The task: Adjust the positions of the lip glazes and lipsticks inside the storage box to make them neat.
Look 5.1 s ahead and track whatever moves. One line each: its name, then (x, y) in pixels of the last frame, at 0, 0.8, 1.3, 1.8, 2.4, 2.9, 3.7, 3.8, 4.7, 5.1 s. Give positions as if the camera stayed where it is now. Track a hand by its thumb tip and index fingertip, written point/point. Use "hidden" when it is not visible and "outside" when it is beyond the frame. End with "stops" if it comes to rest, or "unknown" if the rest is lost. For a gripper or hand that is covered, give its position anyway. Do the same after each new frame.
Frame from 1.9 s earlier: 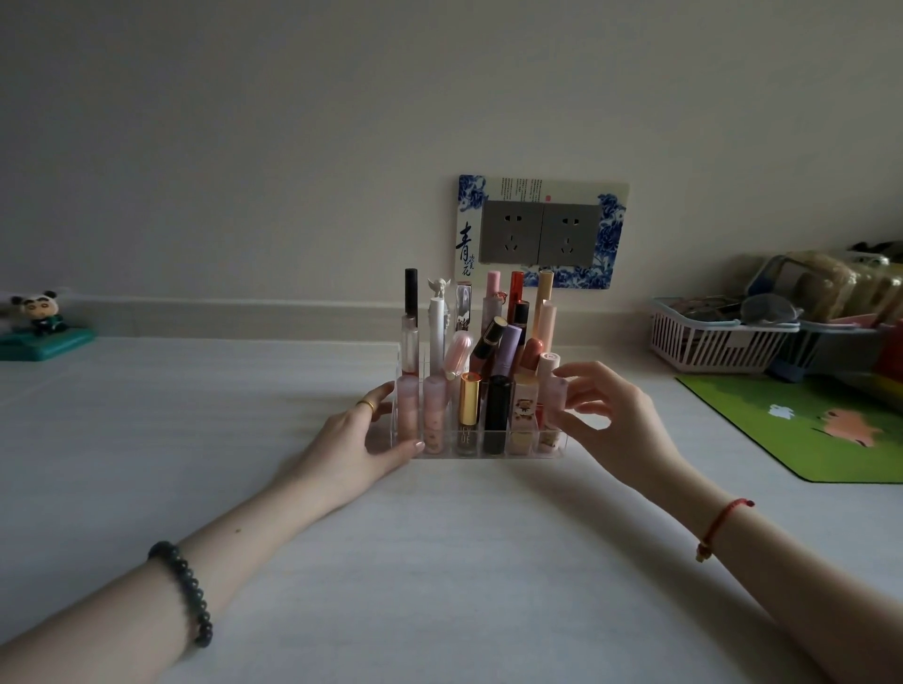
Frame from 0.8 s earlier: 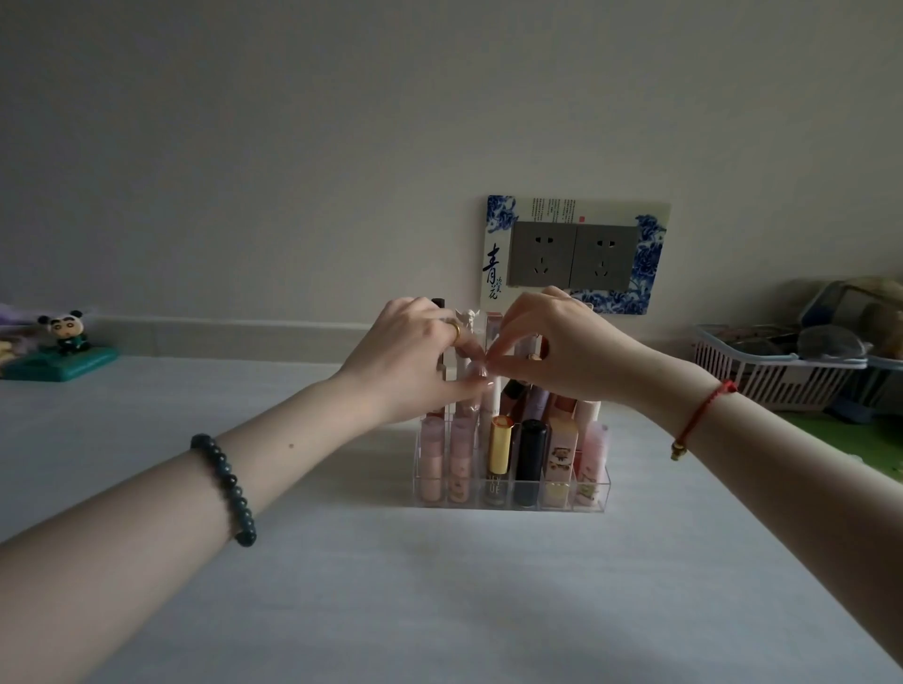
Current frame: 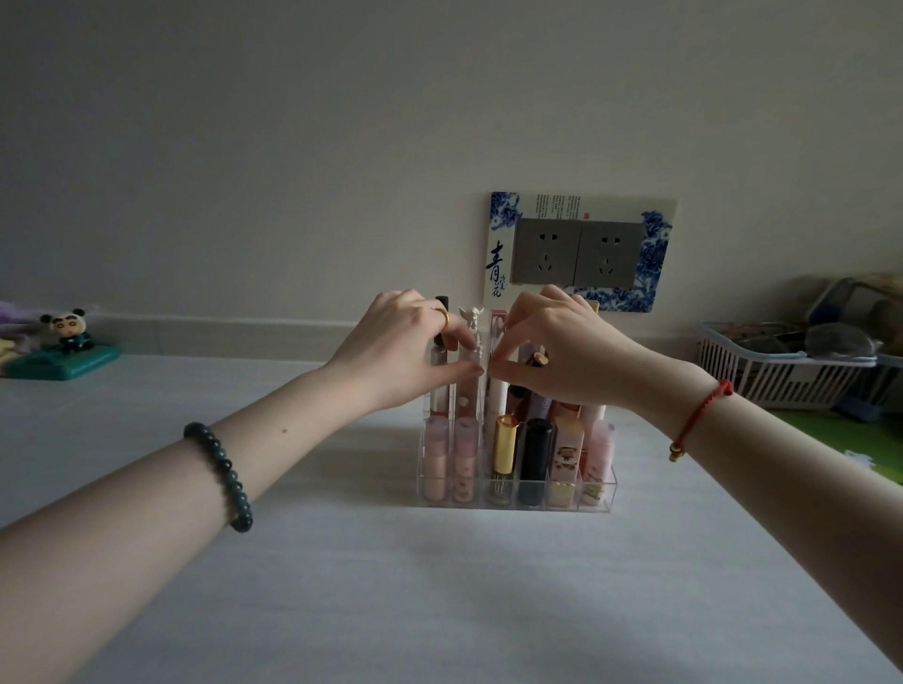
black lipstick with gold bands: (521, 388) (521, 388) (526, 377) (501, 349) stops
left hand: (487, 359)/(480, 341) (470, 339)/(470, 329) (430, 340)/(429, 320) (422, 351)/(426, 330) (422, 351)/(425, 331) (422, 353)/(427, 332) (418, 370)/(423, 348) stops
right hand: (481, 367)/(480, 358) (504, 344)/(499, 335) (534, 372)/(521, 348) (501, 347)/(496, 335) (496, 337)/(495, 327) (508, 321)/(502, 310) (545, 376)/(541, 349) (546, 377)/(540, 351) (537, 367)/(528, 350) (575, 364)/(576, 357)

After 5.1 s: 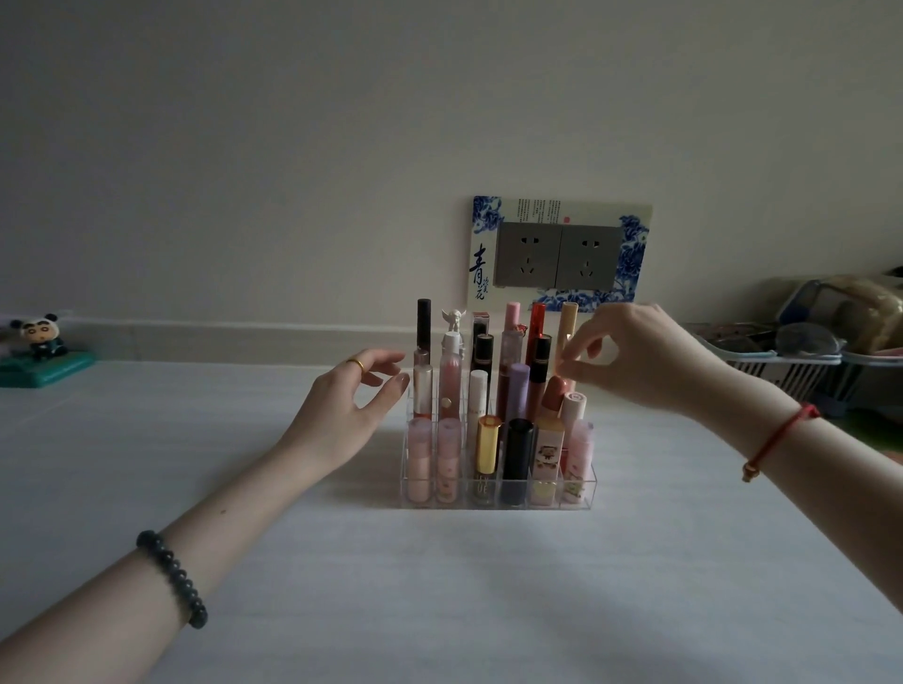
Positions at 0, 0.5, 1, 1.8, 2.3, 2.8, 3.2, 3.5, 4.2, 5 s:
right hand: (555, 364)/(556, 358) (540, 386)/(545, 375) (539, 385)/(529, 366) (545, 377)/(536, 362) (578, 457)/(588, 431) (565, 456)/(572, 452) (600, 371)/(598, 364) (560, 365)/(567, 356) (582, 362)/(588, 343) (563, 393)/(556, 383)

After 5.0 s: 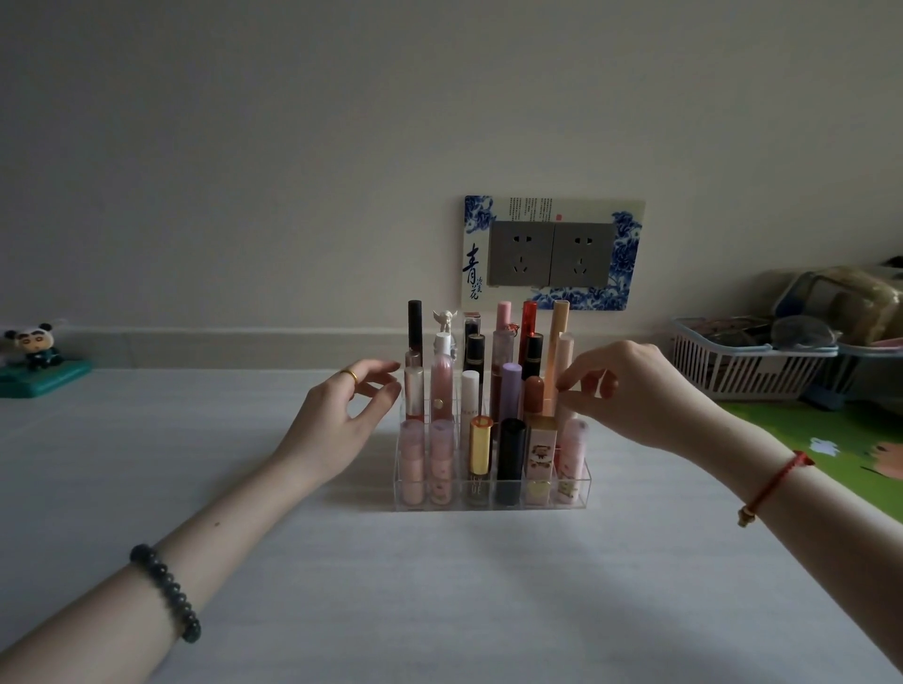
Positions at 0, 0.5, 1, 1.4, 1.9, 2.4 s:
right hand: (555, 392)/(549, 382) (532, 428)/(533, 414) (513, 424)/(509, 405) (494, 429)/(492, 412) (492, 428)/(491, 408) (504, 409)/(503, 396)

